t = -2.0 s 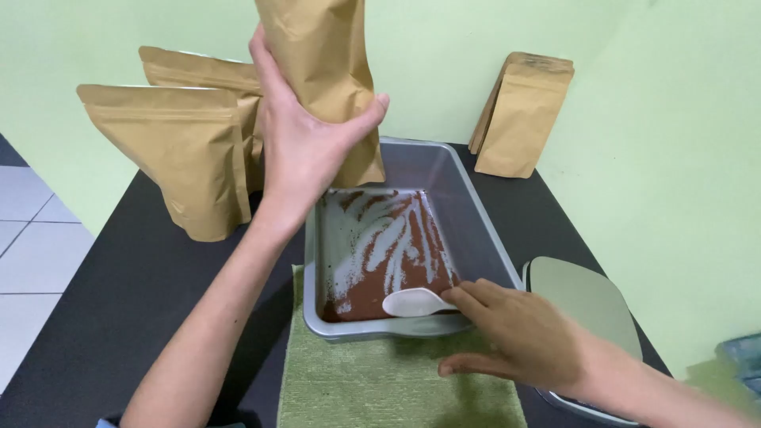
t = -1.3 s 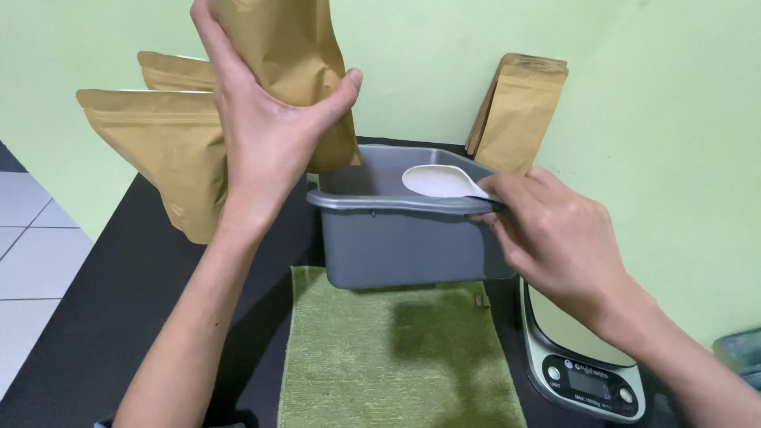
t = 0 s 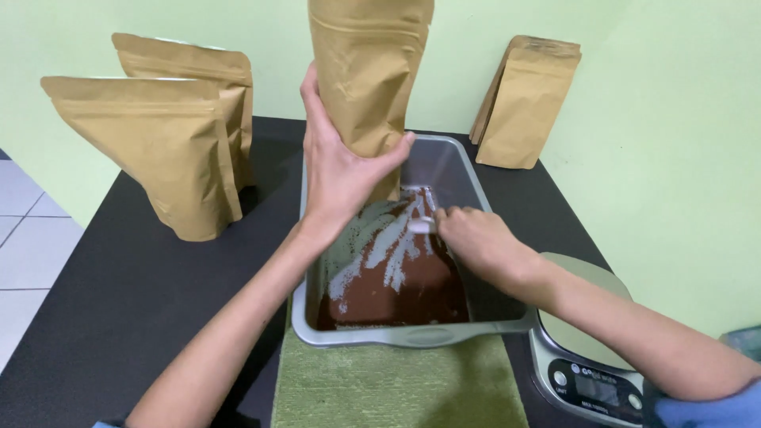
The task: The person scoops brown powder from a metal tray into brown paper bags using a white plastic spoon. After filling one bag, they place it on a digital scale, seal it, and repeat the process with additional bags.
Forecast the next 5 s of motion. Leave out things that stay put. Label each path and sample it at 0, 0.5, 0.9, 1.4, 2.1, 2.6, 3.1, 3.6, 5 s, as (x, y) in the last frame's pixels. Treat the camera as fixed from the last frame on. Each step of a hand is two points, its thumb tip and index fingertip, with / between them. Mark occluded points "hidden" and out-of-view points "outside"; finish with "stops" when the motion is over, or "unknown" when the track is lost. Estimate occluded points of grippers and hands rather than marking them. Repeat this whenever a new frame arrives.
open brown paper pouch: (366, 83) (383, 101) (390, 101) (383, 103) (374, 100) (383, 107) (403, 137) (393, 159) (395, 146)
white plastic spoon: (424, 225) (442, 271) (457, 312) (394, 303) (407, 248) (385, 280) (357, 322) (387, 293) (452, 223)
left hand: (413, 134)/(317, 60) (416, 157)/(343, 84) (418, 156)/(351, 83) (420, 155)/(344, 82) (414, 151)/(334, 78) (414, 156)/(340, 80) (426, 192)/(372, 101) (419, 203)/(381, 146) (409, 194)/(373, 136)
right hand: (454, 226)/(447, 221) (449, 231)/(463, 241) (496, 287)/(469, 297) (435, 287)/(417, 285) (451, 265)/(441, 269) (426, 287)/(424, 290) (375, 317)/(387, 326) (425, 278)/(413, 291) (486, 212)/(473, 215)

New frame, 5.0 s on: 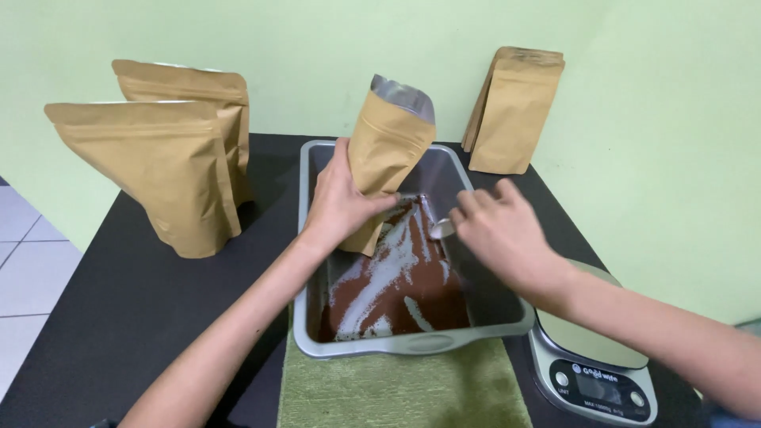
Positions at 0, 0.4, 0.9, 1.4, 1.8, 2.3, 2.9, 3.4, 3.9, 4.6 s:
open brown paper pouch: (385, 157) (384, 157) (384, 156) (375, 142) (365, 132) (353, 127) (338, 122) (336, 122) (322, 121) (326, 122)
white plastic spoon: (445, 228) (437, 256) (416, 278) (404, 263) (382, 277) (404, 253) (403, 188) hidden hidden (378, 185)
left hand: (400, 203)/(363, 149) (400, 201)/(363, 146) (400, 200)/(361, 146) (397, 185)/(352, 132) (390, 174)/(339, 118) (385, 166)/(328, 114) (369, 156)/(305, 99) (368, 162)/(302, 101) (359, 157)/(284, 97) (365, 157)/(294, 99)
right hand: (477, 217)/(464, 219) (473, 255)/(467, 252) (455, 280)/(449, 273) (433, 277)/(439, 271) (409, 278)/(416, 279) (444, 268)/(439, 270) (429, 201)/(423, 187) (391, 191)/(380, 187) (365, 195)/(369, 199) (409, 201)/(392, 183)

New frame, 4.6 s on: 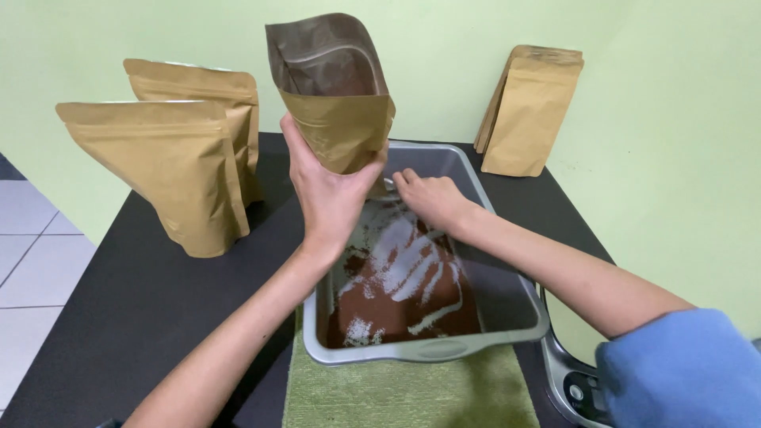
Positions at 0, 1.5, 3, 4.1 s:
open brown paper pouch: (339, 119) (346, 119) (359, 120) (363, 120)
white plastic spoon: (390, 183) (431, 225) (450, 262) (410, 275)
left hand: (378, 155)/(307, 95) (378, 160)/(314, 100) (391, 167)/(331, 108) (393, 164)/(333, 107)
right hand: (421, 200)/(404, 182) (450, 223)/(449, 228) (479, 304)/(471, 278) (447, 290)/(444, 289)

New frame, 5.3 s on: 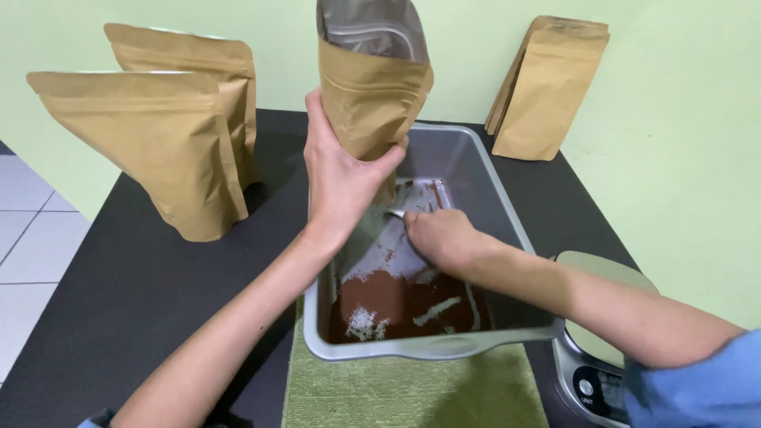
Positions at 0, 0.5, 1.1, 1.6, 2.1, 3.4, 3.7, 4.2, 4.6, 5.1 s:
open brown paper pouch: (372, 100) (370, 96) (363, 93) (363, 92) (367, 94) (398, 108) (410, 115) (407, 140) (423, 153) (407, 138)
white plastic spoon: (397, 214) (409, 170) (414, 191) (418, 209) (446, 231) (373, 316) (374, 318) (441, 258) (528, 95) (526, 100)
left hand: (401, 149)/(340, 84) (400, 149)/(339, 82) (395, 144)/(328, 77) (396, 143)/(329, 76) (400, 146)/(334, 76) (412, 162)/(363, 93) (417, 172)/(376, 108) (420, 189)/(380, 127) (427, 204)/(401, 149) (427, 183)/(384, 127)
right hand: (425, 226)/(421, 229) (435, 175)/(430, 174) (395, 219)/(402, 223) (458, 237)/(440, 197) (476, 232)/(477, 235) (393, 293)/(393, 306) (399, 299)/(398, 313) (480, 247)/(466, 262) (580, 103)/(572, 115) (571, 117)/(577, 129)

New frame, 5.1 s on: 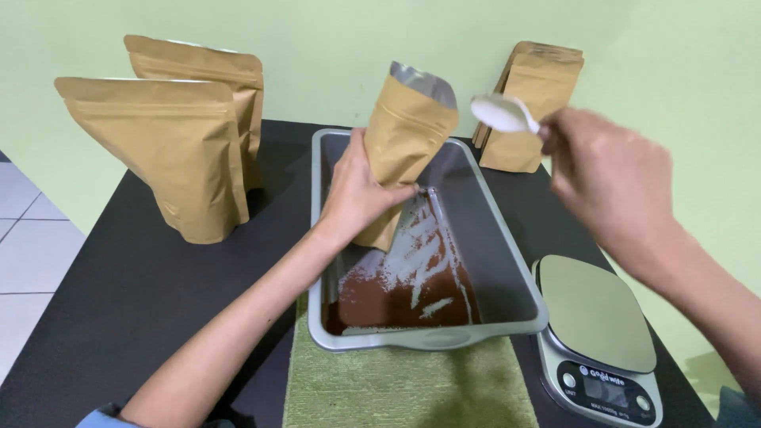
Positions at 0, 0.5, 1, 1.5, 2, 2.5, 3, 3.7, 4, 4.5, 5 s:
open brown paper pouch: (402, 147) (386, 116) (391, 119) (394, 126) (418, 157) (412, 154) (394, 129) (374, 105) (359, 105) stops
white plastic spoon: (509, 115) (371, 281) (366, 321) (406, 281) (534, 119) (485, 90) (423, 187) (419, 181) (384, 278) (383, 236) (469, 286)
left hand: (420, 190)/(380, 138) (405, 162)/(357, 104) (406, 165)/(358, 107) (407, 173)/(363, 117) (421, 206)/(395, 153) (422, 198)/(389, 142) (410, 173)/(367, 119) (401, 149)/(343, 94) (387, 146)/(324, 87) (390, 148)/(328, 90) (396, 144)/(343, 107)
right hand: (549, 131)/(555, 141) (408, 289)/(401, 282) (390, 310)/(388, 325) (431, 275)/(426, 292) (605, 140)/(576, 153) (539, 107)/(538, 107) (440, 199)/(439, 194) (439, 189)/(439, 186) (419, 274)/(417, 276) (411, 237)/(392, 231) (464, 248)/(468, 265)

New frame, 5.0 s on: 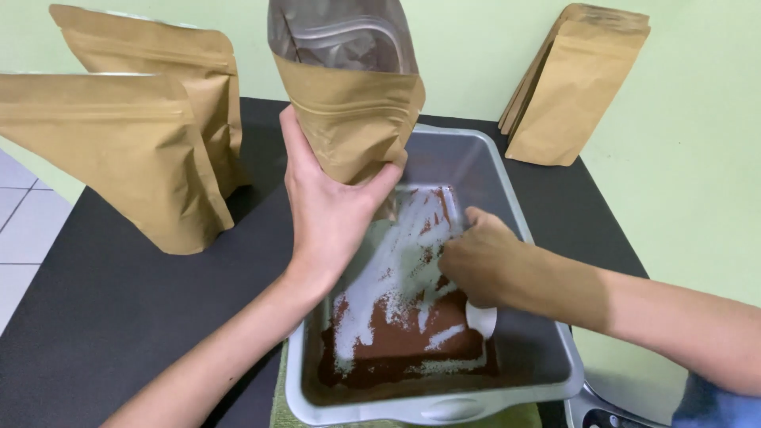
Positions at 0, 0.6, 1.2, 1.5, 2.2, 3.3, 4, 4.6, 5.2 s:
open brown paper pouch: (351, 109) (360, 112) (361, 113) (360, 111) (360, 110) (359, 110) (359, 116) (393, 142) (395, 162)
white plastic spoon: (482, 316) (445, 319) (453, 289) (436, 310) (413, 297) (377, 269) (424, 320) (360, 365) (403, 343)
left hand: (397, 161)/(327, 111) (398, 167)/(337, 118) (399, 168)/(334, 123) (397, 167)/(337, 122) (400, 165)/(334, 121) (400, 164)/(332, 116) (397, 166)/(329, 117) (424, 196)/(355, 109) (429, 208)/(369, 126)
right hand: (479, 269)/(483, 290) (452, 274)/(446, 264) (461, 251)/(468, 263) (449, 269)/(449, 285) (438, 265)/(448, 275) (430, 283)/(400, 267) (479, 356)/(460, 342) (385, 353)/(391, 364) (439, 330)/(430, 352)

